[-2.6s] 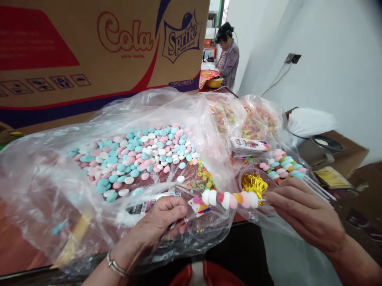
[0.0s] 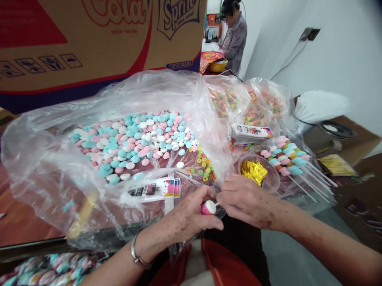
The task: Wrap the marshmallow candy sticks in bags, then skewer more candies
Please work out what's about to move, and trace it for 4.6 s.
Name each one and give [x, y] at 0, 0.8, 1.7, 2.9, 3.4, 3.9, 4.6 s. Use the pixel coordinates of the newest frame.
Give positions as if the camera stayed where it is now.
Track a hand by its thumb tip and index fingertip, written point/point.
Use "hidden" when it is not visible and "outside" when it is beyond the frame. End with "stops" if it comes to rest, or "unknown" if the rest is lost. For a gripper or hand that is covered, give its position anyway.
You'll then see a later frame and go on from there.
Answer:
white and pink marshmallow stick: [200, 216] [190, 214] [185, 209] [185, 227] [192, 204] [194, 207] [192, 210]
clear printed candy bag: [190, 227] [188, 219] [184, 213] [183, 228] [191, 205] [193, 209] [191, 211]
left hand: [227, 228]/[219, 204] [203, 185]/[204, 204] [193, 187]/[192, 192] [209, 214]/[203, 224] [204, 196]/[205, 203] [206, 192]/[201, 202] [206, 191]/[200, 200]
right hand: [221, 204]/[227, 213] [213, 181]/[205, 162] [194, 192]/[196, 186] [209, 210]/[207, 209] [244, 174]/[243, 179] [256, 170]/[254, 173] [265, 166]/[259, 168]

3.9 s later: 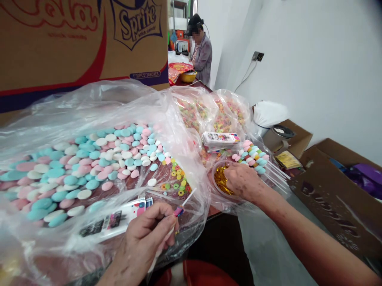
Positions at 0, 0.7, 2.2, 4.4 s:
white and pink marshmallow stick: [164, 238] [162, 242] [151, 263] hidden
clear printed candy bag: [162, 241] [161, 245] [148, 266] hidden
gold twist tie: hidden [231, 166] [167, 217] hidden
left hand: [178, 215]/[173, 228] [178, 214]/[172, 226] [175, 235]/[181, 230] outside
right hand: [229, 177]/[228, 180] [236, 173]/[231, 174] [178, 241]/[167, 238] [163, 231]/[168, 244]

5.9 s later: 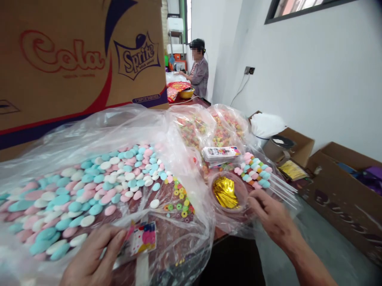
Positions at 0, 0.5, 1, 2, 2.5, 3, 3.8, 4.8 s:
clear printed candy bag: [124, 246] [104, 259] [113, 256] [155, 244] [161, 235] [154, 240] [143, 249] [147, 251]
blue, white and pink marshmallow stick: hidden hidden hidden hidden [257, 179] [254, 178] [194, 213] [181, 230]
left hand: [127, 231]/[131, 233] [150, 231]/[154, 235] [159, 235]/[162, 228] [169, 231]/[166, 243] [170, 230]/[170, 247] unknown
right hand: [252, 198]/[251, 203] [151, 246]/[155, 224] [166, 225]/[161, 230] [180, 213]/[192, 227] [226, 203]/[222, 190] [283, 182]/[281, 185] [235, 207]/[226, 207] [222, 206]/[218, 212]

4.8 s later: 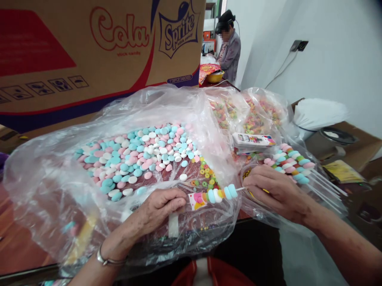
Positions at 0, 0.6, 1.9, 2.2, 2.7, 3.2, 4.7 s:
clear printed candy bag: [178, 210] [181, 227] [184, 234] [184, 239] [184, 249] [193, 242] [183, 244]
blue, white and pink marshmallow stick: [212, 197] [203, 209] [190, 227] [188, 233] [183, 247] [191, 245] [181, 244]
left hand: [185, 200]/[182, 211] [200, 227]/[196, 231] [209, 232]/[206, 226] [209, 239]/[209, 228] [216, 257]/[212, 235] [205, 223]/[207, 227] [199, 210]/[204, 213]
right hand: [251, 186]/[246, 190] [244, 188]/[237, 191] [218, 201]/[224, 207] [215, 208]/[219, 213] [211, 219]/[216, 224] [202, 219]/[209, 222] [200, 208]/[195, 205]

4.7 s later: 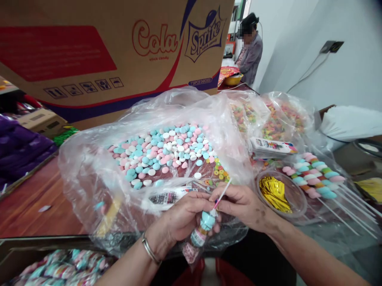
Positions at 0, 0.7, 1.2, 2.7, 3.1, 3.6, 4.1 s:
clear printed candy bag: [199, 234] [199, 225] [221, 226] [213, 215] [237, 224] [214, 218] [199, 241]
blue, white and pink marshmallow stick: [201, 232] [200, 223] [223, 223] [214, 214] [237, 223] [214, 216] [201, 241]
gold twist tie: hidden hidden hidden [281, 179] [240, 195] [222, 200] hidden
left hand: [216, 206]/[220, 210] [222, 202]/[217, 218] [228, 221]/[230, 225] [222, 204]/[219, 218] [245, 209]/[242, 220] [222, 199]/[216, 204] [221, 239]/[230, 245]
right hand: [217, 204]/[212, 201] [229, 203]/[219, 190] [230, 220]/[238, 227] [289, 185]/[285, 191] [249, 193]/[247, 203] [226, 204]/[226, 218] [224, 234]/[217, 235]

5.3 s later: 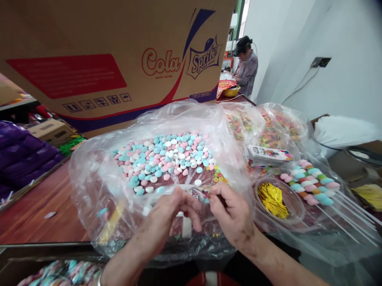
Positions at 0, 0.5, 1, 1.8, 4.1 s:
clear printed candy bag: [190, 199] [128, 189] hidden hidden hidden
blue, white and pink marshmallow stick: [192, 198] [128, 191] hidden hidden hidden
gold twist tie: [207, 193] [126, 202] hidden hidden hidden
clear printed candy bag: [172, 203] [172, 203] [172, 203] [178, 205] [202, 210]
left hand: [181, 185]/[202, 209] [134, 204]/[123, 199] [125, 224]/[124, 217] [184, 202]/[183, 212] [208, 201]/[208, 216]
right hand: [214, 197]/[210, 203] [193, 234]/[193, 249] [204, 222]/[203, 235] [204, 215]/[204, 204] [360, 211]/[352, 200]

